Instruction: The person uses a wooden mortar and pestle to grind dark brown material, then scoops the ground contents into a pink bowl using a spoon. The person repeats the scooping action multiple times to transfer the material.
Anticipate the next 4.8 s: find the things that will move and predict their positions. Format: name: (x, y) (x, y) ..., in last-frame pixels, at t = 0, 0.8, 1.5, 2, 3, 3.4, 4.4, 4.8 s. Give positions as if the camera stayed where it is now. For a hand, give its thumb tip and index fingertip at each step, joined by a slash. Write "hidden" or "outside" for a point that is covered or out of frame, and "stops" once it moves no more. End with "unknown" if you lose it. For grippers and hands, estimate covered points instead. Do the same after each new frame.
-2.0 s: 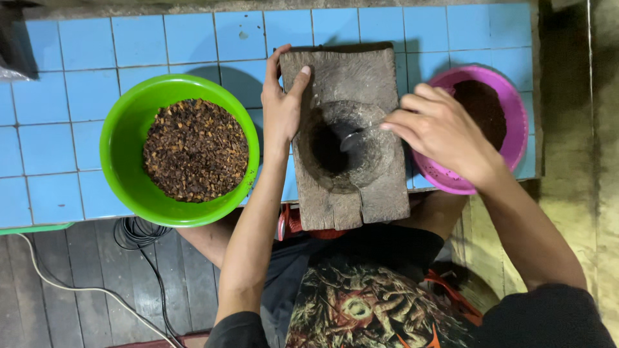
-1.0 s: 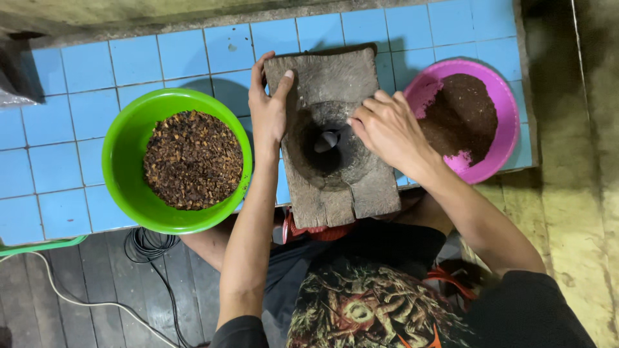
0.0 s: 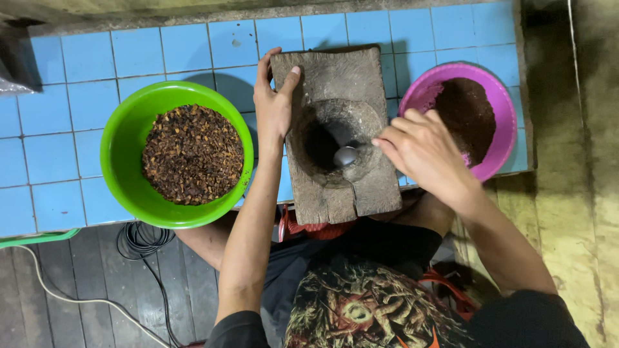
wooden block mortar: (335, 136) (339, 135) (392, 124) (415, 122) (399, 123) (394, 125) (422, 114) (422, 113)
metal spoon: (366, 147) (402, 145) (429, 137) (413, 145) (402, 136) (398, 128) (385, 139) (410, 145)
left hand: (295, 71)/(283, 53) (279, 68)/(284, 53) (368, 38)/(352, 28) (399, 46)/(389, 23) (371, 52)/(365, 28) (363, 53)/(357, 31) (411, 43)/(395, 9) (425, 49)/(397, 29)
right hand: (377, 144)/(381, 136) (426, 161)/(417, 169) (455, 155)/(447, 170) (430, 156)/(429, 148) (418, 145)/(409, 140) (417, 138)/(408, 131) (400, 149)/(391, 139) (411, 162)/(406, 155)

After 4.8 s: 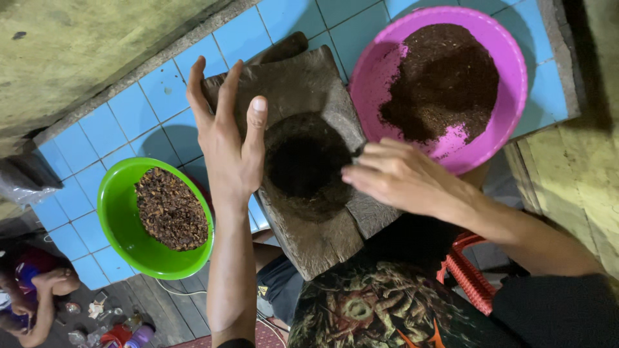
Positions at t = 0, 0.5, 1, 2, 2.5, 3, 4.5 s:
metal spoon: (351, 158) (349, 157) (327, 150) (333, 153) (346, 161) (498, 84) (334, 150)
left hand: (258, 101)/(243, 65) (268, 100)/(246, 70) (286, 95)/(257, 59) (276, 98)/(260, 77) (275, 98)/(259, 77) (276, 97)/(262, 77) (282, 98)/(265, 77)
right hand: (358, 178)/(348, 173) (363, 166)/(356, 157) (344, 159)/(336, 147) (350, 153)/(348, 148) (361, 154)/(355, 149) (550, 84)/(541, 77) (351, 154)/(348, 146)

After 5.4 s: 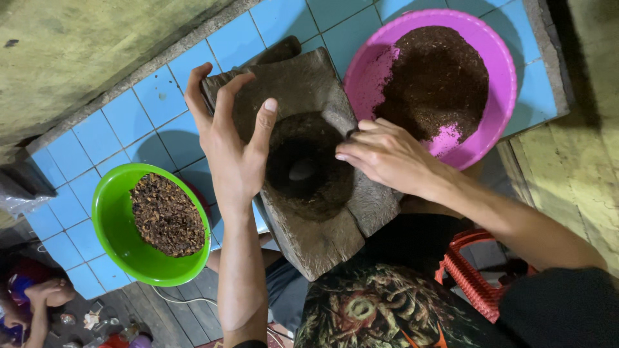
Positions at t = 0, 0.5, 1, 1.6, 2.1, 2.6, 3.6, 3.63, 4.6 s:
wooden block mortar: (304, 162) (306, 161) (313, 160) (317, 162) (314, 161) (313, 162) (281, 177) (280, 178) (253, 189)
metal spoon: (327, 159) (339, 144) (348, 144) (344, 164) (335, 162) (339, 163) (462, 99) (446, 110) (312, 177)
left hand: (271, 101)/(255, 80) (275, 100)/(259, 79) (282, 98)/(265, 74) (281, 98)/(266, 74) (280, 98)/(264, 75) (283, 98)/(265, 75) (222, 123)/(208, 103) (221, 125)/(205, 105) (185, 144)/(178, 124)
right hand: (344, 160)/(340, 149) (347, 155)/(342, 148) (367, 144)/(367, 141) (357, 156)/(355, 153) (354, 157)/(350, 148) (355, 159)/(350, 153) (502, 117)/(496, 120) (484, 124)/(476, 127) (339, 179)/(334, 179)

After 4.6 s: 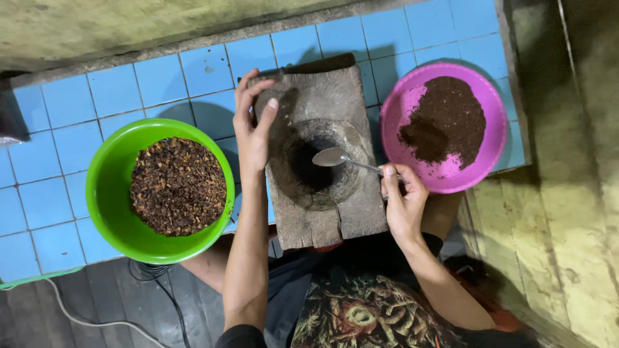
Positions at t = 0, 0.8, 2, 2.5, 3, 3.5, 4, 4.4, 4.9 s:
wooden block mortar: (319, 158) (327, 153) (328, 149) (331, 154) (329, 151) (328, 151) stops
metal spoon: (360, 164) (316, 50) (417, 133) (415, 126) (409, 123) (398, 126) (385, 135) (371, 140) (326, 156)
left hand: (275, 99)/(271, 82) (289, 215)/(267, 191) (235, 101)/(254, 99) (254, 188)/(233, 151) (261, 173)/(230, 140) (262, 178)/(232, 148) (262, 177)/(234, 149) (266, 180)/(235, 151) (277, 187)/(265, 168)
right hand: (387, 169)/(380, 170) (344, 42)/(341, 52) (442, 147)/(433, 152) (444, 135)/(434, 145) (437, 132)/(425, 143) (427, 132)/(413, 133) (390, 164)/(393, 137) (374, 174)/(373, 147) (335, 188)/(343, 171)

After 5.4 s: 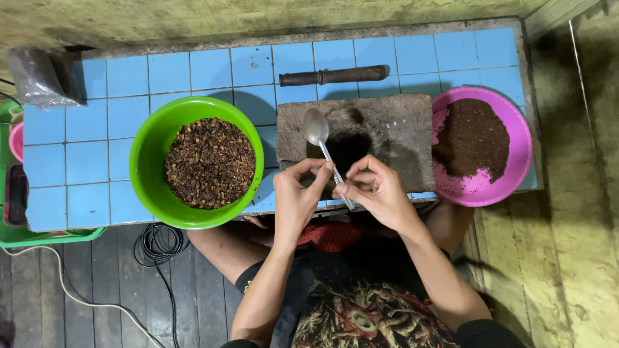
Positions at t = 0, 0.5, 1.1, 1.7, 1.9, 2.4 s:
metal spoon: (329, 159) (328, 171) (304, 169) (233, 172) (191, 180) (167, 183)
left hand: (331, 166)/(334, 166) (330, 178)/(335, 177) (274, 165)/(287, 166) (206, 178)/(212, 171) (166, 189)/(173, 182) (151, 188)/(158, 182)
right hand: (337, 189)/(347, 177) (329, 155)/(331, 158) (322, 169)/(323, 171) (293, 171)/(297, 150) (277, 176)/(280, 157) (243, 217)/(238, 214)

